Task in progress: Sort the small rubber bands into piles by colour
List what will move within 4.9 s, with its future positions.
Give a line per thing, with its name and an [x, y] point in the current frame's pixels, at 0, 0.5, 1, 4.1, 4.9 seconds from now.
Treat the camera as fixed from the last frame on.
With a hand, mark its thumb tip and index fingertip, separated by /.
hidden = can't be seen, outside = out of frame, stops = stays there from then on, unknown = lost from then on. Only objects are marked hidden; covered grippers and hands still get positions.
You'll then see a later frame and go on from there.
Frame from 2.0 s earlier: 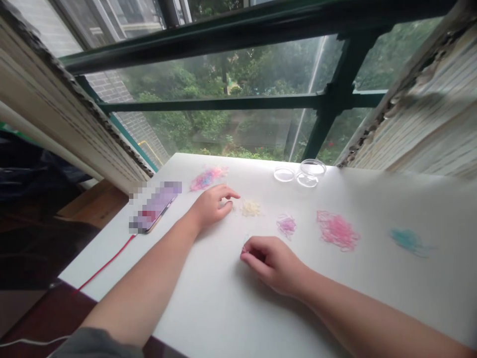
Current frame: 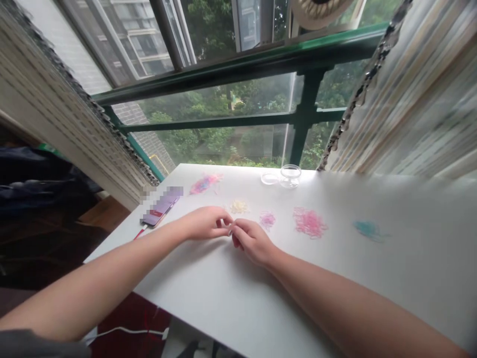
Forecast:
left hand: [230, 231]/[232, 229] [234, 227]/[232, 231] [277, 216]/[275, 219] [199, 181]/[202, 181] [244, 240]/[249, 242]
right hand: [234, 229]/[230, 240] [241, 219]/[238, 230] [375, 224]/[369, 227] unknown

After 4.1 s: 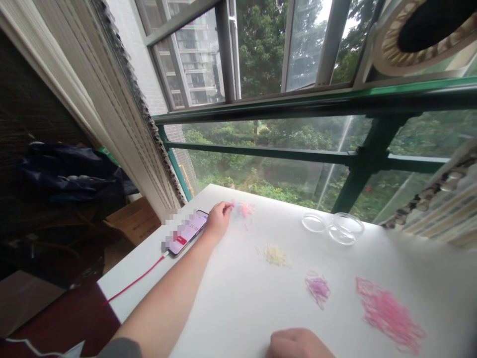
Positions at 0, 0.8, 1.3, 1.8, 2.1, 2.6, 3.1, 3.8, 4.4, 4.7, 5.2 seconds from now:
handful of mixed purple, pink and teal bands: hidden [293, 313] [295, 331] [297, 330] [300, 332] [304, 340] [304, 340] [304, 340] [300, 334] stops
left hand: [231, 209]/[233, 209] [290, 314]/[294, 319] [284, 303]/[289, 295] [282, 314]/[288, 311] [284, 312]/[288, 309] [316, 328]/[318, 318] [298, 289]/[299, 291] [271, 272]/[275, 269] [288, 334]/[284, 315] [294, 339]/[284, 316] [286, 316]/[284, 317]

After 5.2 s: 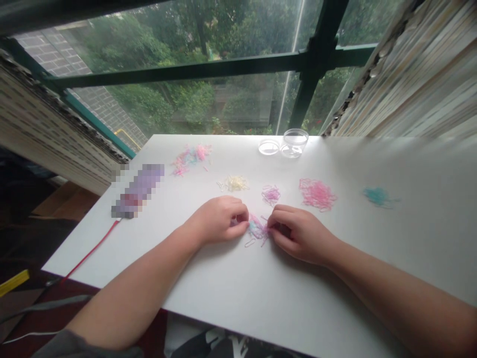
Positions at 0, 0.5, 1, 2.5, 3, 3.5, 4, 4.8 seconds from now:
small pinch of teal bands: hidden hidden hidden hidden hidden [254, 215] [258, 213] [268, 219]
left hand: [245, 224]/[244, 225] [247, 219]/[246, 222] [255, 222]/[254, 225] [237, 209]/[240, 209] [234, 214]/[238, 211] [240, 230]/[243, 227] [241, 225]/[242, 224] [241, 230]/[244, 229]
right hand: [278, 232]/[271, 233] [277, 233]/[271, 233] [262, 231]/[258, 223] [292, 216]/[293, 215] [260, 223]/[257, 227] [255, 218]/[260, 221] [256, 214]/[261, 217] [273, 225]/[271, 226]

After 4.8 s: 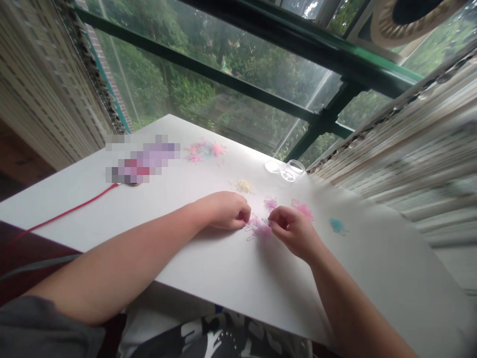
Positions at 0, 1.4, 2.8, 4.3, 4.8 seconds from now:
small pinch of teal bands: [269, 221] [268, 217] [266, 209] hidden hidden
left hand: [244, 224]/[245, 225] [249, 218]/[251, 218] [258, 211]/[259, 211] [250, 219]/[251, 222] [248, 218]/[251, 220]
right hand: [272, 226]/[271, 227] [268, 219]/[271, 223] [268, 209]/[268, 214] [273, 231]/[270, 229] [276, 231]/[273, 231]

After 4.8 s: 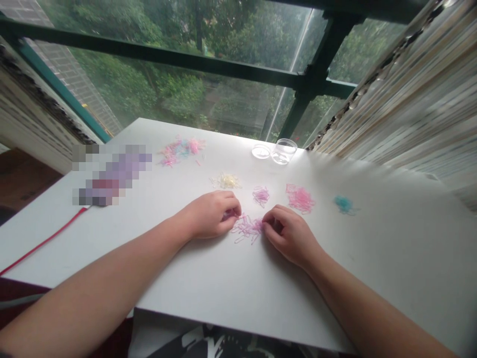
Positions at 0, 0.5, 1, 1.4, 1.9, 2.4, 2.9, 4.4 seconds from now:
left hand: [234, 218]/[238, 219] [238, 217]/[239, 220] [235, 217]/[236, 219] [237, 218]/[243, 219] [240, 220]/[251, 220] [240, 221]/[253, 220] [242, 220]/[245, 219] [248, 226]/[250, 227]
right hand: [269, 226]/[265, 227] [265, 224]/[260, 226] [267, 228]/[264, 229] [266, 230]/[261, 231] [261, 224]/[256, 224] [266, 223]/[256, 222] [262, 224]/[261, 225] [261, 222]/[254, 222]

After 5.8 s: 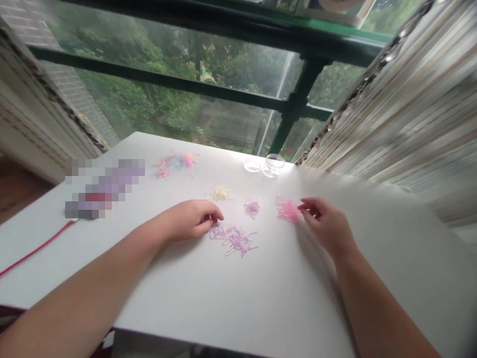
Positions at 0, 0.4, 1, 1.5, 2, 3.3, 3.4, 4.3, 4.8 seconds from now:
left hand: [210, 223]/[221, 222] [206, 222]/[226, 220] [215, 223]/[225, 217] [229, 237]/[230, 229] [226, 228]/[228, 230] [211, 227]/[212, 232] [211, 229]/[211, 234] [220, 234]/[223, 238] [216, 236]/[223, 237]
right hand: [303, 211]/[299, 204] [251, 232]/[245, 230] [239, 232]/[235, 235] [237, 231]/[237, 233] [236, 232]/[233, 232] [256, 217]/[247, 216] [252, 221]/[245, 222] [250, 229]/[240, 233] [250, 226]/[246, 232]

